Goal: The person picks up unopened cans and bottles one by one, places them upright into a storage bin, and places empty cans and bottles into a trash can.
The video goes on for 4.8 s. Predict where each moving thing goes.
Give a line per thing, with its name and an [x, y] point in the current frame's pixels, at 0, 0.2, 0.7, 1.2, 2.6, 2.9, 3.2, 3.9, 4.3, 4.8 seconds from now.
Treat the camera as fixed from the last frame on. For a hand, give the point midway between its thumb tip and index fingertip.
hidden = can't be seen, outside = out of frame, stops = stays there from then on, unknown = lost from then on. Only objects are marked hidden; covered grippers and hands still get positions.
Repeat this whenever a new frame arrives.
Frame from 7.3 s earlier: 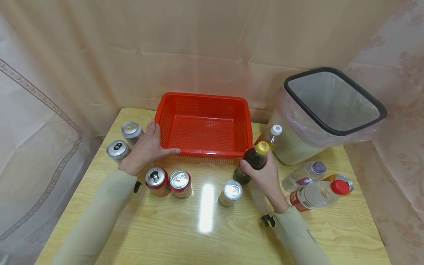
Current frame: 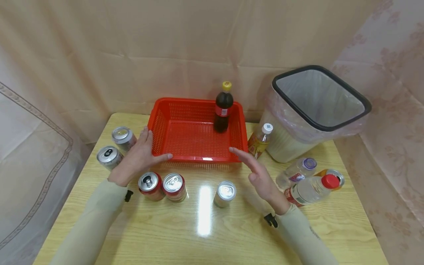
slim yellow-green can: [225, 195] [225, 195] [225, 195] [225, 195] [231, 187] [235, 185] [237, 181] [238, 175] [239, 169] [238, 158]
right hand: [242, 159] [235, 171] [223, 186] [219, 190] [223, 189] [226, 185] [228, 180] [231, 173] [230, 166] [230, 153]

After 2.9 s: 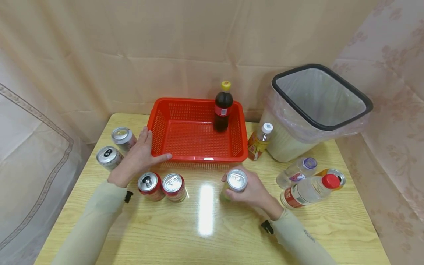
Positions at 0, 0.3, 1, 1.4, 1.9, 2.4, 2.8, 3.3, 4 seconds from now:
slim yellow-green can: [234, 185] [236, 181] [237, 175] [238, 169] [236, 158] [237, 140] [236, 130] [232, 122] hidden
right hand: [226, 185] [227, 180] [230, 173] [230, 166] [229, 153] [230, 133] [230, 123] [227, 112] unknown

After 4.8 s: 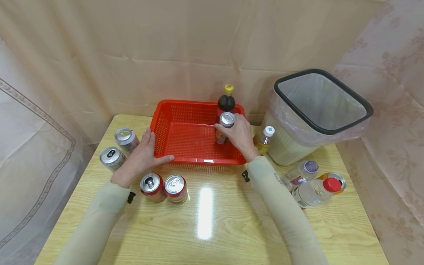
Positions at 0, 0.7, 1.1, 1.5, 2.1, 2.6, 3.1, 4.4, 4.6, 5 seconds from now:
right hand: [222, 122] [223, 128] [222, 128] [222, 128] [232, 117] [244, 118] [263, 126] [347, 164] [342, 170] [325, 174]

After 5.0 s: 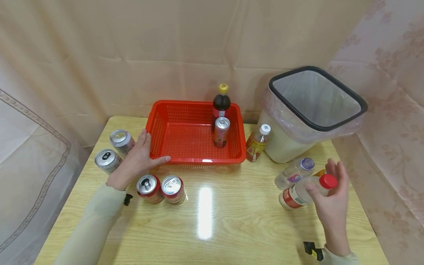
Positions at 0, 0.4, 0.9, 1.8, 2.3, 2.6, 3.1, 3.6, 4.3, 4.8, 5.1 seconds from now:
water bottle with red cap: [306, 191] [306, 191] [307, 191] [315, 193] [318, 193] [311, 189] [296, 174] [280, 154] [248, 136] [232, 134] [226, 136]
right hand: [321, 171] [315, 176] [310, 178] [318, 179] [317, 180] [310, 177] [296, 162] [280, 142] [248, 123] [230, 124] [223, 127]

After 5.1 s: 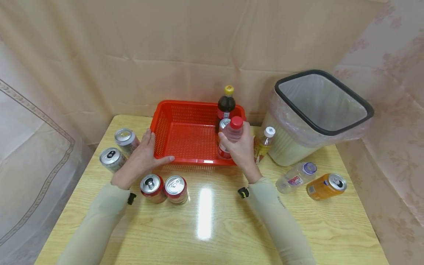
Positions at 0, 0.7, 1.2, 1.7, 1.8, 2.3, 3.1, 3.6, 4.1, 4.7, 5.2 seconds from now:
right hand: [227, 128] [225, 130] [228, 130] [236, 143] [237, 147] [237, 155] stops

